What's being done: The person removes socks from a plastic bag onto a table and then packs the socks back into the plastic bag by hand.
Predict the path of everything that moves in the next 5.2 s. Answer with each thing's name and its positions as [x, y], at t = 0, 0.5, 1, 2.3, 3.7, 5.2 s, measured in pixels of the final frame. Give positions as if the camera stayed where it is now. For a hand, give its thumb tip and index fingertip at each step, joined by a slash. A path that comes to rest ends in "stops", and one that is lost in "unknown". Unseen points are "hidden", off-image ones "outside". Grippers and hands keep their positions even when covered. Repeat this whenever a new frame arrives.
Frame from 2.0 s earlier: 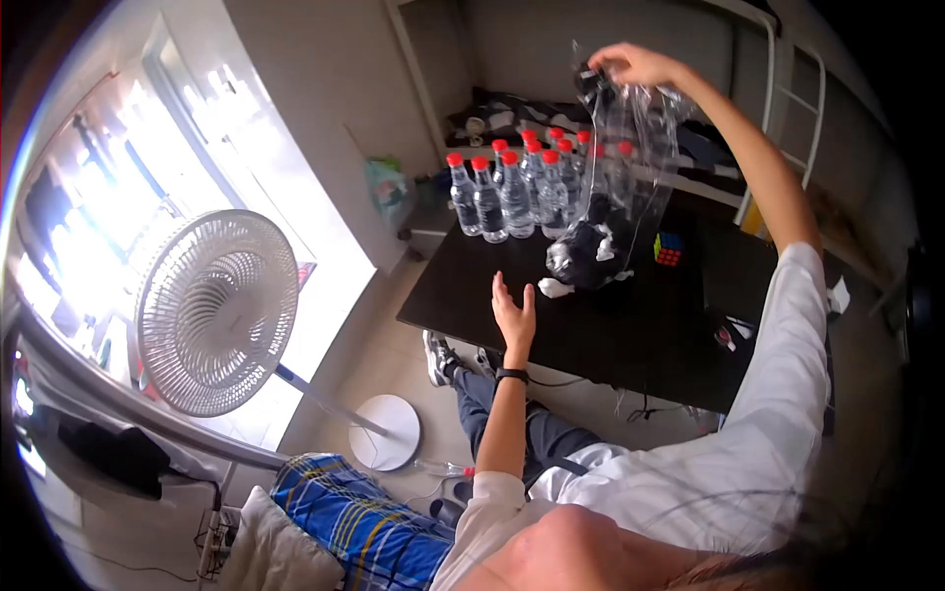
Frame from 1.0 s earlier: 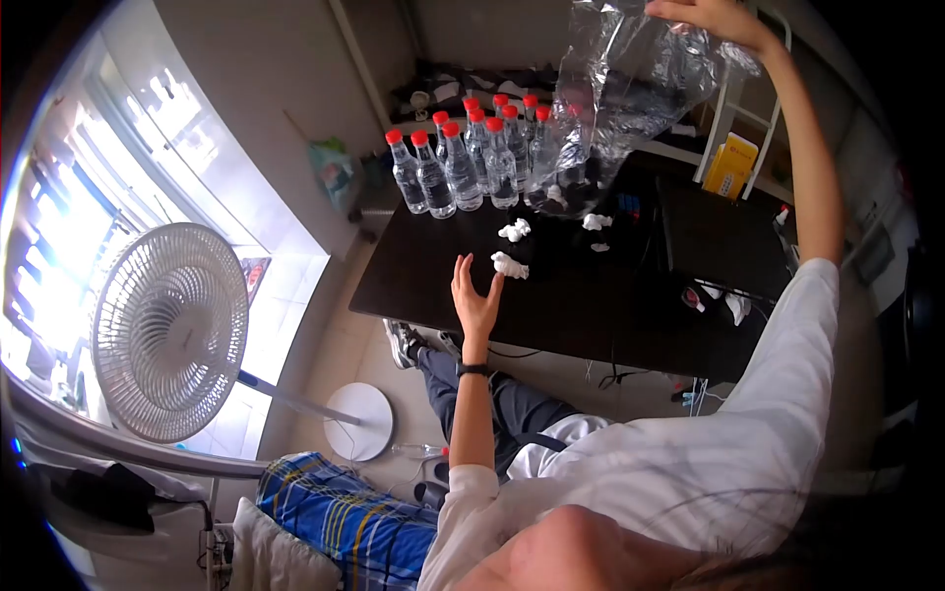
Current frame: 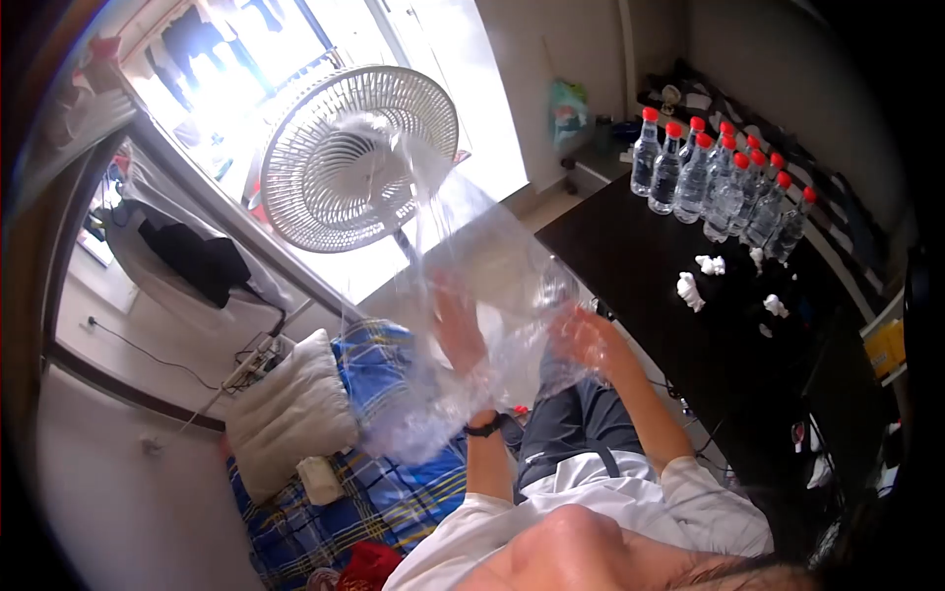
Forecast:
clear plastic bag: [458, 303] [614, 316] [551, 378] [546, 414] [596, 409] [589, 378]
left hand: [471, 327]/[432, 294] [520, 342]/[512, 329] [468, 373]/[469, 367] [497, 397]/[501, 392] [556, 416]/[558, 405] [524, 401]/[522, 395]
right hand: [581, 306]/[557, 298] [576, 374]/[558, 373] [634, 400]/[626, 377] [597, 406]/[581, 368] [577, 432]/[559, 408] [645, 344]/[649, 300]

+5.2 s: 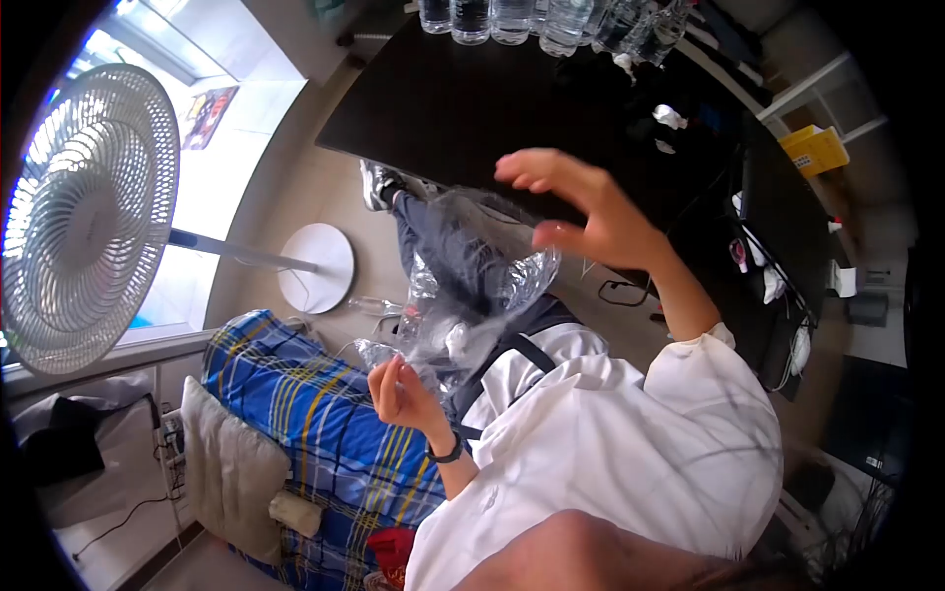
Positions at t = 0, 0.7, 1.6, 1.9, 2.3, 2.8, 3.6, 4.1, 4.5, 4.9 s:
clear plastic bag: [465, 288] [463, 286] [484, 276] [486, 278] [466, 297] [474, 288] [457, 303] [454, 303] [455, 325] [466, 302]
white sock: [669, 115] [669, 115] [669, 115] [669, 115] [669, 115] [636, 132] [435, 348] hidden hidden hidden
white sock: [664, 146] [664, 146] [664, 146] [664, 146] [664, 146] [664, 146] [664, 146] [686, 123] [669, 134] [556, 219]
black sock: hidden [625, 118] [687, 124] [603, 186] [496, 286] hidden hidden hidden hidden hidden
black sock: hidden hidden [603, 119] [603, 119] [603, 119] [595, 145] [448, 318] hidden hidden hidden
left hand: [403, 359]/[397, 353] [402, 358]/[396, 352] [409, 351]/[404, 345] [410, 353]/[405, 347] [413, 359]/[407, 353] [407, 356]/[404, 350] [407, 358]/[401, 352] [433, 340]/[430, 332] [450, 346]/[450, 334] [421, 359]/[415, 353]
right hand: [532, 247]/[509, 173] [624, 121]/[630, 101] [672, 116]/[686, 97] [585, 197]/[584, 153] [503, 293]/[471, 252] [584, 142]/[584, 120] [511, 321]/[471, 289] [660, 138]/[665, 113] [661, 138]/[659, 121] [579, 242]/[587, 203]

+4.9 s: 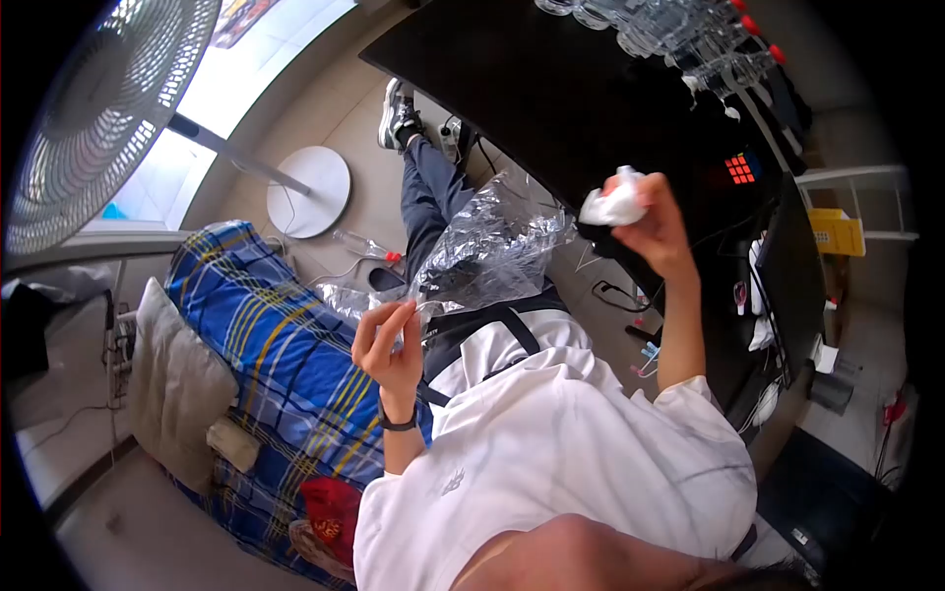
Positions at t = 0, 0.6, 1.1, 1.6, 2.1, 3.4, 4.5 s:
clear plastic bag: [480, 259] [460, 260] [442, 277] [454, 279] [475, 287] stops
white sock: [613, 201] [504, 265] [479, 271] hidden hidden hidden hidden
white sock: [692, 84] [692, 84] [692, 84] [692, 84] [692, 84] [692, 84] [628, 218]
left hand: [415, 307]/[412, 299] [391, 332]/[385, 324] [366, 332]/[358, 324] [445, 333]/[399, 280] [421, 288]/[416, 280] [415, 304]/[415, 277] [409, 315]/[405, 290]
right hand: [615, 233]/[637, 197] [514, 285]/[503, 287] [520, 297]/[516, 282] [495, 325]/[500, 310] [553, 306]/[541, 274] [567, 309]/[549, 256] [617, 240]/[621, 198]

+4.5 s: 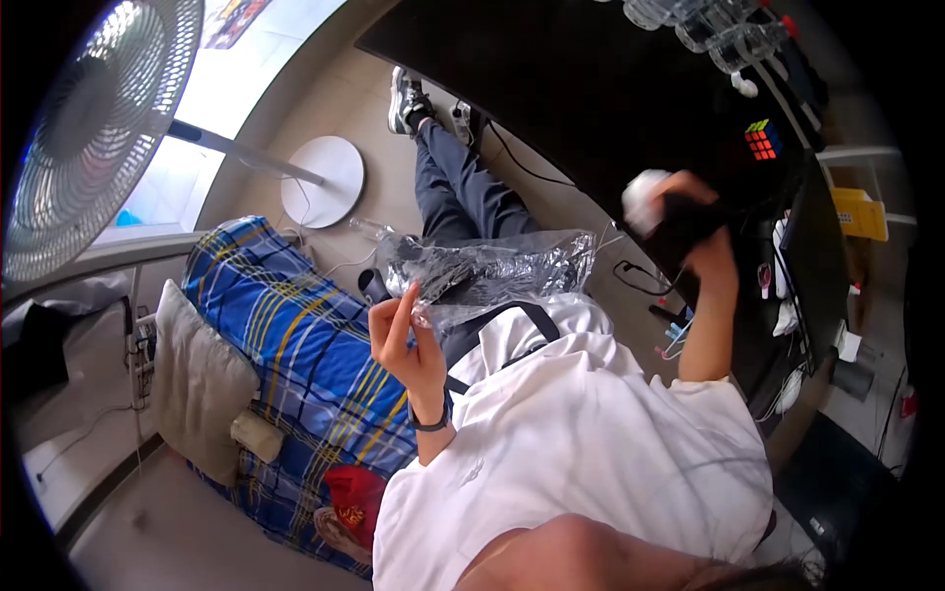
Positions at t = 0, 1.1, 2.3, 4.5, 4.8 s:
clear plastic bag: [480, 275] [484, 266] [446, 287] [442, 324] [573, 340]
white sock: [644, 199] [485, 244] hidden hidden hidden
white sock: [744, 86] [739, 82] [483, 278] hidden hidden
left hand: [419, 306]/[414, 281] [418, 303]/[416, 278] [421, 315]/[417, 292] [517, 331]/[490, 327] [579, 389]/[584, 360]
right hand: [633, 223]/[635, 178] [715, 79]/[746, 63] [521, 285]/[485, 252] [496, 324]/[487, 232] [492, 333]/[499, 327]

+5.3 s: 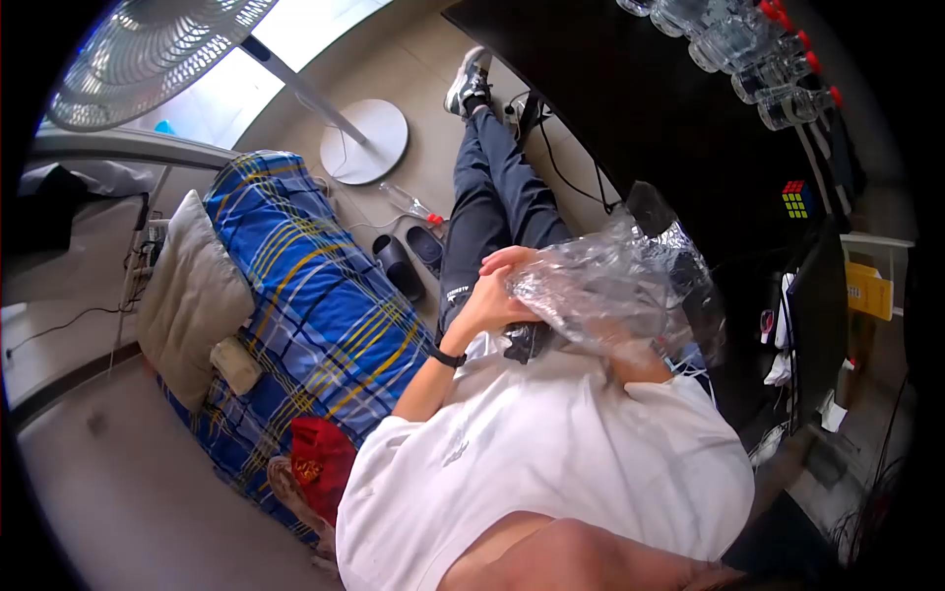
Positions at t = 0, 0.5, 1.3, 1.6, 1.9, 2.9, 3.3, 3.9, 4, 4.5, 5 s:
clear plastic bag: [613, 288] [595, 258] [590, 256] [595, 254] [565, 201] [700, 37] [748, 26] outside outside [523, 15] [499, 235]
left hand: [538, 315]/[534, 269] [541, 282]/[531, 277] [447, 287]/[490, 266] [413, 263]/[461, 241] [376, 217]/[412, 189] unknown
right hand: [517, 278]/[497, 255] [525, 238]/[528, 260] [580, 215]/[556, 246] [522, 302]/[489, 214] [615, 252]/[607, 215] [633, 281]/[638, 278] [640, 281]/[643, 281] [640, 283]/[642, 283] [641, 285]/[642, 283] [666, 267]/[673, 263] [607, 216]/[599, 204]

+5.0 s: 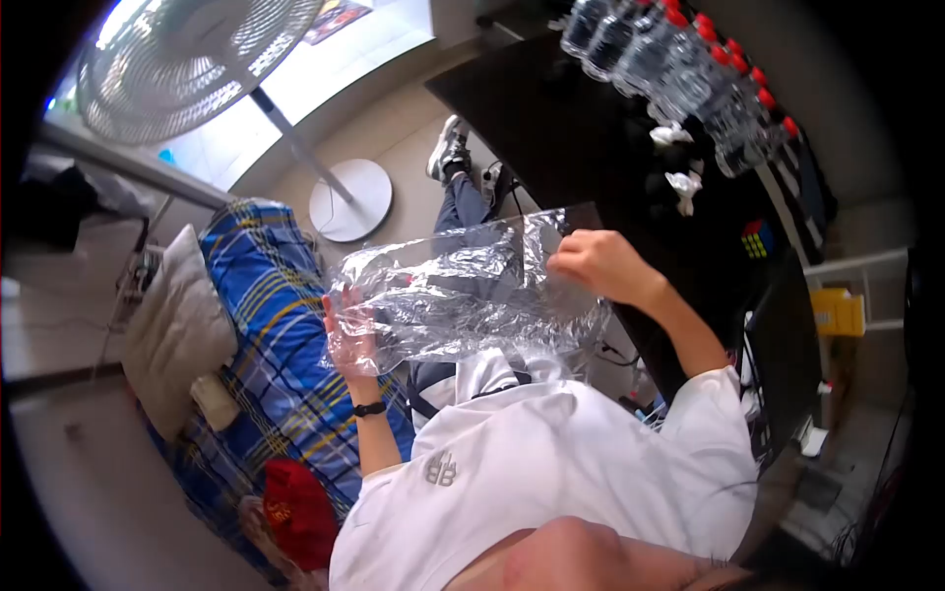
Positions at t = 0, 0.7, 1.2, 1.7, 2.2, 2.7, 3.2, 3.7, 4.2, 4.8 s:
clear plastic bag: [465, 293] [446, 311] [442, 303] [525, 318] [494, 266] [515, 260] [512, 275] [518, 291] [529, 288] [521, 282]
bunch of black and white socks: [682, 189] [682, 189] [682, 189] [682, 189] [668, 191] [654, 219] [590, 256] [535, 299] hidden hidden
left hand: [322, 317]/[321, 294] [350, 320]/[325, 285] [366, 363]/[337, 306] [515, 341]/[493, 273] [446, 305]/[400, 257] [470, 304]/[425, 252] [489, 310]/[449, 258] [496, 313]/[461, 261] [474, 312]/[439, 269] [453, 308]/[411, 264]
right hand: [561, 273]/[554, 261] [515, 360]/[457, 315] [484, 361]/[406, 312] [561, 329]/[519, 306] [650, 203]/[656, 172] [642, 250]/[639, 193] [592, 287]/[555, 234] [584, 268]/[564, 239] [649, 189]/[653, 148] [621, 217]/[616, 166]

